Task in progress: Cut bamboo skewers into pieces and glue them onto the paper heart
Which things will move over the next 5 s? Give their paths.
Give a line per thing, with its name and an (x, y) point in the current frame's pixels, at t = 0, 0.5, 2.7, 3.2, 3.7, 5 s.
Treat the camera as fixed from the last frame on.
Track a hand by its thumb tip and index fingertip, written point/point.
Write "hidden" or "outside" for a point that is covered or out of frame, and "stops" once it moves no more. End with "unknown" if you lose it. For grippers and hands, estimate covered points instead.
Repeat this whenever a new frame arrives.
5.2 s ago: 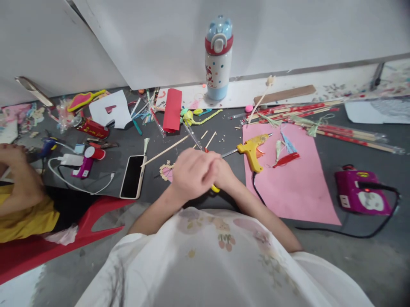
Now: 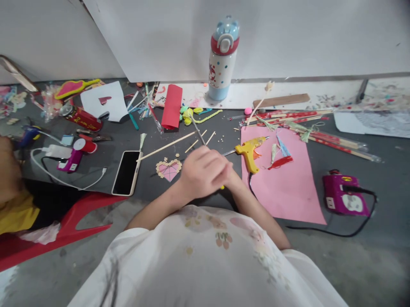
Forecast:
yellow and red handled scissors: (205, 147) (206, 155) (205, 151) (205, 152) (199, 150) (200, 157)
left hand: (226, 166)/(218, 175) (187, 144)/(191, 138) unknown

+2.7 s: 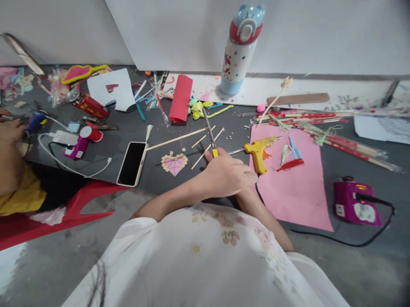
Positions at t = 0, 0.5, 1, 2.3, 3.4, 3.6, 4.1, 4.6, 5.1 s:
long bamboo skewer: (177, 139) (175, 139) (173, 141) (174, 149) (174, 140) (174, 139) (174, 139) (175, 139) (175, 143)
right hand: (234, 168)/(224, 166) (231, 166)/(219, 163) (205, 160)/(207, 160) (202, 160)/(209, 156) (209, 160)/(209, 156) (214, 158)/(210, 156) (211, 157)/(210, 154) (209, 157)/(210, 154) (204, 159)/(211, 155)

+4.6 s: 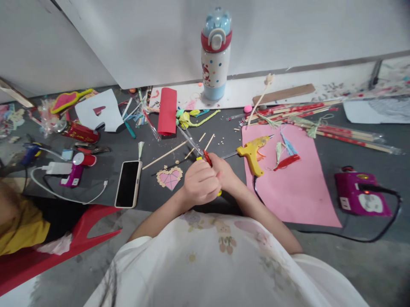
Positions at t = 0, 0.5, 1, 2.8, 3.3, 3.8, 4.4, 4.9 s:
yellow and red handled scissors: (199, 153) (200, 162) (202, 162) (200, 160) (202, 157) (201, 158) (202, 161) (203, 161)
long bamboo skewer: (165, 155) (164, 163) (167, 163) (163, 162) (164, 160) (164, 162) (166, 162) (168, 163)
left hand: (220, 175)/(209, 190) (179, 157)/(180, 149) (178, 157)/(186, 156) (231, 191)/(221, 206) unknown
right hand: (203, 168)/(203, 164) (196, 173)/(203, 166) (196, 173)/(202, 159) (194, 171)/(205, 169) (199, 167)/(205, 167) (197, 167)/(205, 169) (197, 172)/(204, 162) (196, 173)/(203, 159)

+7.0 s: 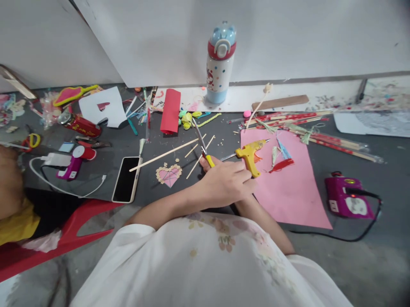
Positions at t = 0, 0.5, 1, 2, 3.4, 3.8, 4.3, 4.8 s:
yellow and red handled scissors: (206, 153) (200, 159) (199, 159) (204, 161) stops
long bamboo skewer: (164, 155) (160, 160) (161, 163) (174, 162) stops
right hand: (241, 171)/(224, 171) (223, 168)/(215, 176) (202, 167)/(204, 176) (194, 172)/(205, 161) (196, 170)/(204, 164) (196, 168)/(205, 165) (196, 170)/(204, 162) (196, 170)/(204, 162)

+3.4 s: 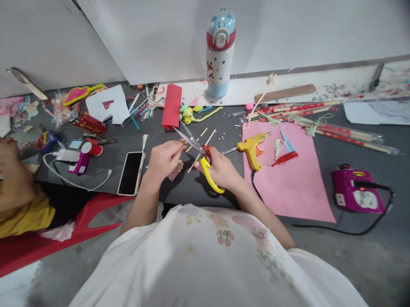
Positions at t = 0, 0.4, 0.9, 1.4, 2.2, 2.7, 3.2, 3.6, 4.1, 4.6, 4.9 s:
left hand: (183, 148)/(187, 150) (183, 148)/(187, 152) (183, 146)/(186, 153) (183, 146)/(186, 153) (185, 141)/(186, 145) (231, 186)/(219, 194) (237, 187)/(223, 198) (245, 177)/(235, 186) (242, 180)/(233, 189) (240, 178)/(233, 190) (240, 177)/(232, 189)

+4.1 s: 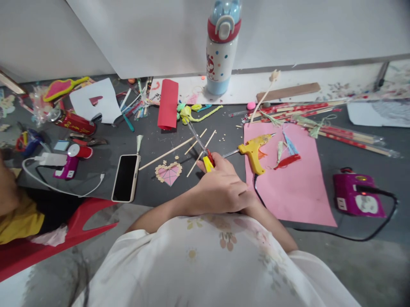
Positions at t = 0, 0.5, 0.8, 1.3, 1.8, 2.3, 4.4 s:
yellow and red handled scissors: (205, 153) (204, 154) (205, 153) (203, 156) (207, 159) (207, 162) (207, 154)
long bamboo skewer: (167, 153) (165, 155) (165, 155) (164, 157) (166, 164) (165, 168) (166, 156)
left hand: (247, 189)/(237, 198) (246, 188)/(238, 199) (246, 187)/(236, 199) (238, 189)/(220, 200) (184, 154)/(186, 148) (180, 158)/(190, 154) unknown
right hand: (197, 164)/(209, 165) (196, 164)/(207, 165) (198, 165)/(208, 165) (199, 168)/(208, 166) (202, 167)/(209, 163) (198, 172)/(206, 160) (204, 167)/(204, 164)

